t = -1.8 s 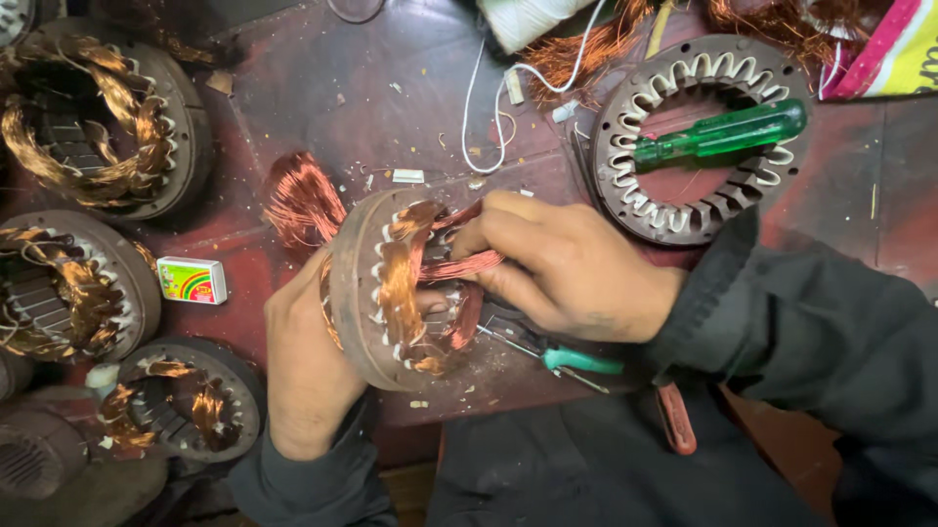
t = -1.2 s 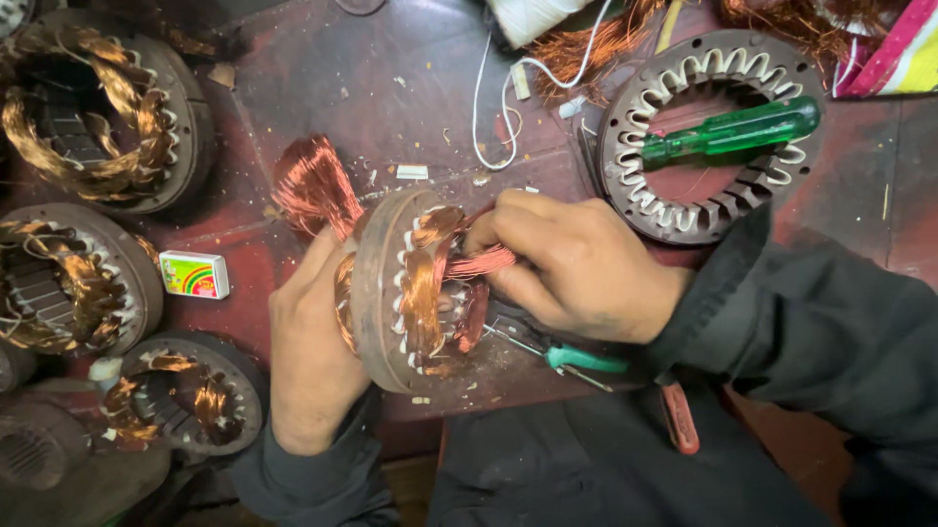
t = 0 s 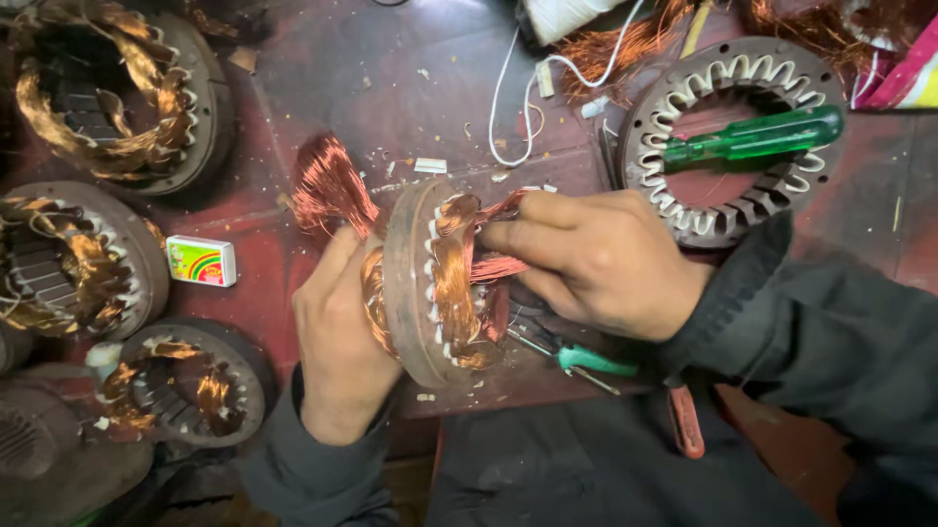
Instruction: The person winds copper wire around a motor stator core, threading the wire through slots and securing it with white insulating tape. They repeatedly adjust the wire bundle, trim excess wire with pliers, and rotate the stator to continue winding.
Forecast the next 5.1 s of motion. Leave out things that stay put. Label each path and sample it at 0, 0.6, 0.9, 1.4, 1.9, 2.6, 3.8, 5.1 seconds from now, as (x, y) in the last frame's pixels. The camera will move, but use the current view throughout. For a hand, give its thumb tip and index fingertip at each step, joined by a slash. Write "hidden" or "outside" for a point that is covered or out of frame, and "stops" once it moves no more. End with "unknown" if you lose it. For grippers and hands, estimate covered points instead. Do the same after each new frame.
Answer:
copper-wound motor stator: (431, 284) (476, 258) (449, 269) (461, 279) (461, 279) (461, 279) (438, 259) (433, 265)
reddish copper wire coil: (492, 268) (350, 199) (343, 203) (348, 254) (341, 253) (361, 279) (501, 236) (494, 249)
left hand: (422, 282)/(410, 238) (402, 258)/(379, 234) (396, 295)/(383, 265) (325, 303)/(312, 289) (320, 280)/(284, 262) (324, 335)/(279, 310) (416, 226)/(405, 204) (446, 230)/(423, 179)
right hand: (516, 272)/(490, 236) (514, 270)/(496, 241) (536, 293)/(507, 250) (594, 263)/(533, 218) (597, 260)/(554, 230) (616, 246)/(582, 227) (522, 244)/(509, 215) (507, 234)/(488, 201)

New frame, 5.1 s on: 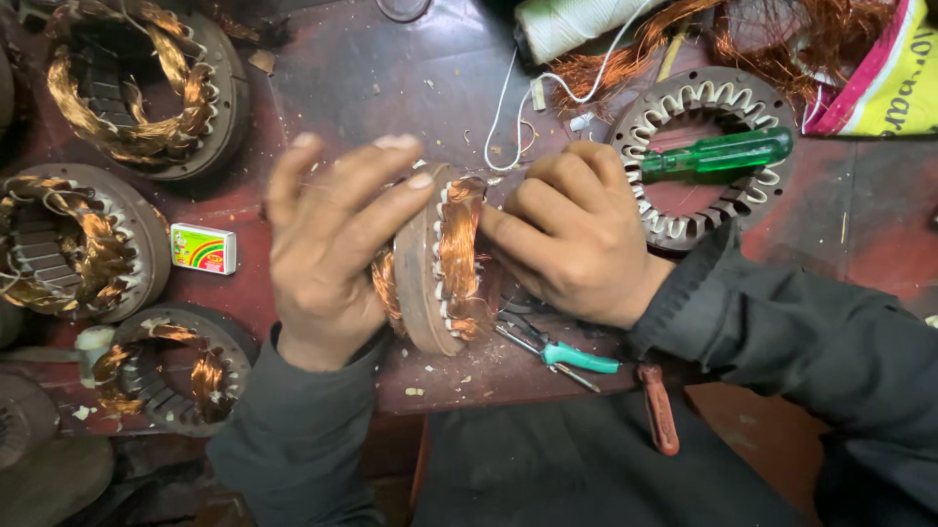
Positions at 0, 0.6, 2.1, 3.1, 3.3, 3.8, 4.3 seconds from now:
copper-wound motor stator: (431, 259) (410, 241) (414, 243) (408, 249) (404, 245) stops
reddish copper wire coil: (485, 252) (457, 243) (489, 247) (501, 283) (489, 253) (450, 229) hidden
left hand: (445, 227)/(429, 177) (389, 189)/(374, 138) (389, 200)/(378, 154) (399, 208)/(380, 153) (392, 202)/(376, 146) (396, 207)/(371, 144) (401, 206)/(368, 148)
right hand: (496, 241)/(482, 206) (486, 239)/(477, 213) (514, 176)/(514, 158) (509, 229)/(448, 215) (512, 227)/(464, 195) (503, 251)/(469, 219) (492, 248)/(451, 189)

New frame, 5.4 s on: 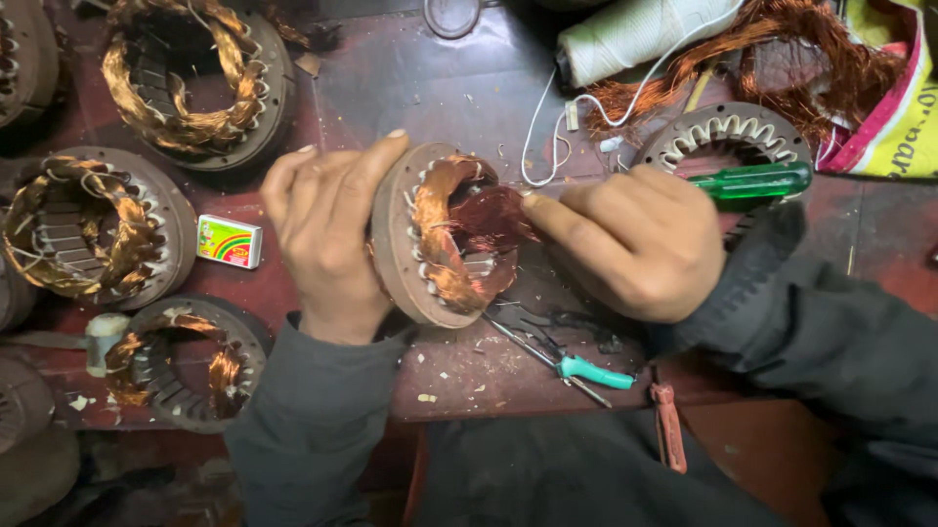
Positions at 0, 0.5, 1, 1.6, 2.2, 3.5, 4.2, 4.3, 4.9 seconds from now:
copper-wound motor stator: (443, 234) (434, 242) (428, 247) (391, 225) stops
reddish copper wire coil: (492, 220) (560, 200) (630, 190) (497, 243) (596, 339) (481, 333) (448, 389) (438, 385) (439, 391)
left hand: (412, 191)/(396, 135) (431, 222)/(370, 118) (396, 218)/(403, 154) (282, 184)/(298, 131) outside/(526, 432) (273, 463)/(241, 336) (251, 479)/(247, 439) (227, 481)/(230, 441) (332, 506)/(238, 419)
right hand: (561, 237)/(533, 197) (657, 157)/(652, 131) (771, 105)/(776, 85) (629, 170)/(636, 146) (601, 208)/(623, 168) (598, 407)/(621, 327) (496, 418)/(530, 381) (496, 408)/(538, 369) (514, 356)/(513, 333)

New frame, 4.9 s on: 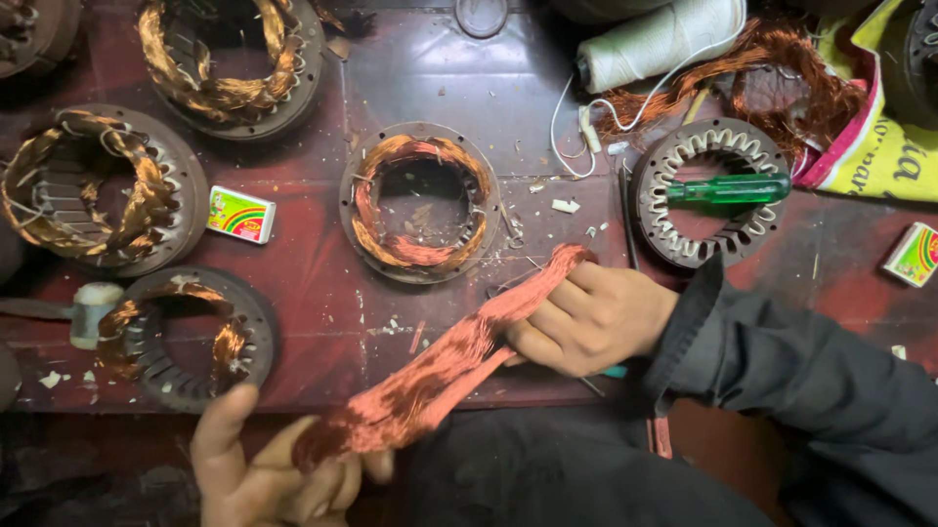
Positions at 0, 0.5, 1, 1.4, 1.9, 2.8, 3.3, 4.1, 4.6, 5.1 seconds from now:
reddish copper wire coil: (447, 366) (516, 382) (627, 330) (610, 243) (535, 332) (653, 130) (637, 94) (859, 431) (686, 315) (775, 274)
left hand: (334, 480)/(240, 387) (412, 467)/(407, 430) (515, 422)/(549, 404) (408, 419)/(465, 425) (440, 382)/(489, 399) (497, 153)/(482, 53) (601, 128)/(555, 15) (837, 523)/(854, 517) (679, 387)/(684, 365) (621, 341)/(639, 330)
right hand: (517, 337)/(519, 314) (579, 463)/(546, 456) (553, 484)/(519, 451) (478, 364)/(448, 315) (480, 265)/(496, 242) (775, 10)/(734, 11) (761, 22)/(704, 27) (870, 346)/outside (840, 334)/(829, 260) outside

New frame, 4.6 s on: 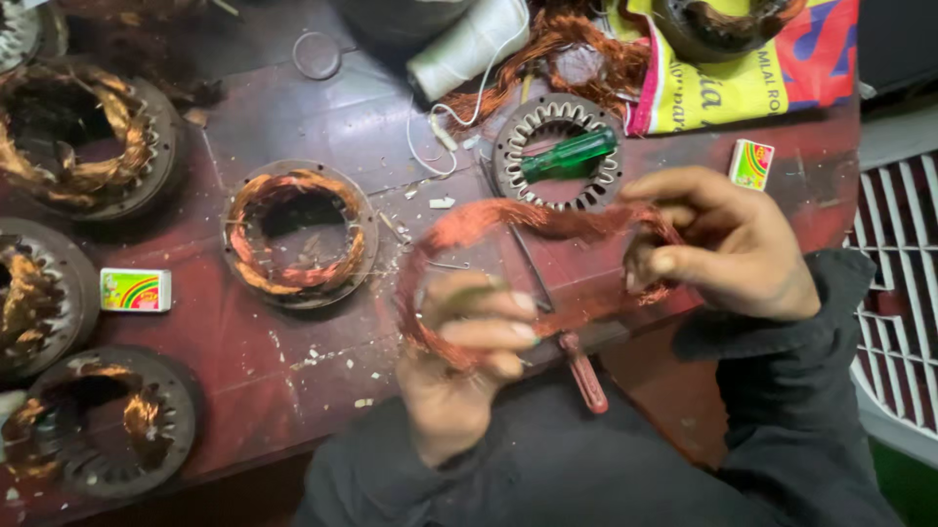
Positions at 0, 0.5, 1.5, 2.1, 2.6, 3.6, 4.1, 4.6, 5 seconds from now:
copper-wound motor stator: (300, 234) (300, 234) (300, 234) (300, 234) (300, 234) (333, 243) (339, 235) (380, 266) (350, 250)
reddish copper wire coil: (535, 278) (602, 225) (654, 262) (624, 143) (588, 160) stops
left hand: (528, 336)/(525, 317) (495, 319)/(504, 304) (499, 240)/(507, 159) (557, 271)/(506, 141) (222, 239)/(154, 208) (346, 233)/(299, 197) (303, 219)/(290, 210) (338, 243)/(305, 209) (298, 221)/(286, 192)
right hand: (659, 256)/(632, 201) (767, 168)/(726, 153) (804, 198)/(764, 185) (733, 121)/(707, 105) (664, 191)/(664, 157) (440, 291)/(397, 264) (450, 277)/(404, 255) (435, 298)/(431, 284) (429, 268)/(420, 258)

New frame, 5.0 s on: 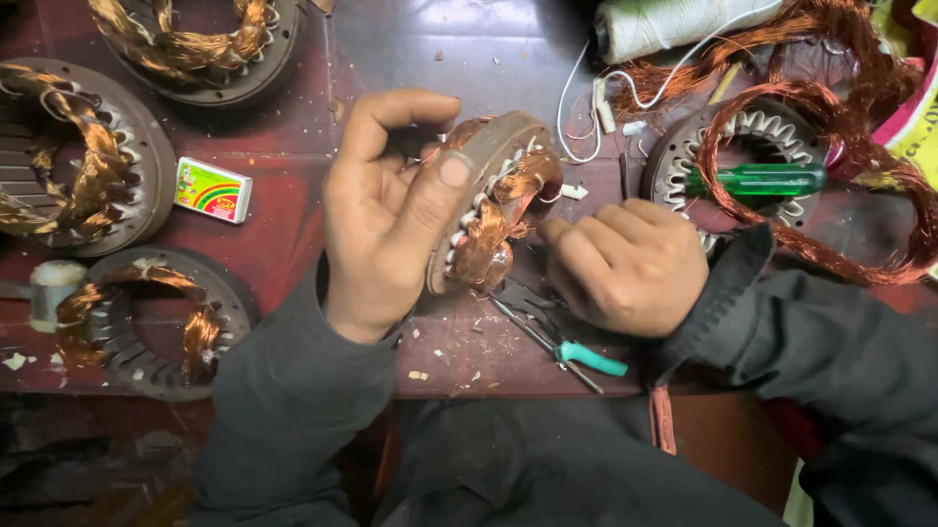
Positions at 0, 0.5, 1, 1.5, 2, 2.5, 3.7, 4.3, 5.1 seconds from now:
copper-wound motor stator: (488, 201) (471, 203) (474, 245) (519, 201) (493, 171) (508, 183) (500, 154) (496, 161) (518, 179)
left hand: (462, 161)/(446, 108) (445, 177)/(427, 111) (437, 240)/(423, 105) (517, 237)/(436, 82) (486, 196)/(451, 114) (519, 224)/(473, 132) (500, 197)/(457, 96) (494, 206)/(460, 105) (530, 234)/(484, 93)
right hand: (558, 241)/(558, 229) (561, 236)/(540, 206) (553, 265)/(512, 234) (557, 261)/(565, 245) (568, 253)/(531, 213) (560, 235)/(570, 218) (813, 190)/(853, 139) (678, 170)/(662, 139) (708, 233)/(674, 193)

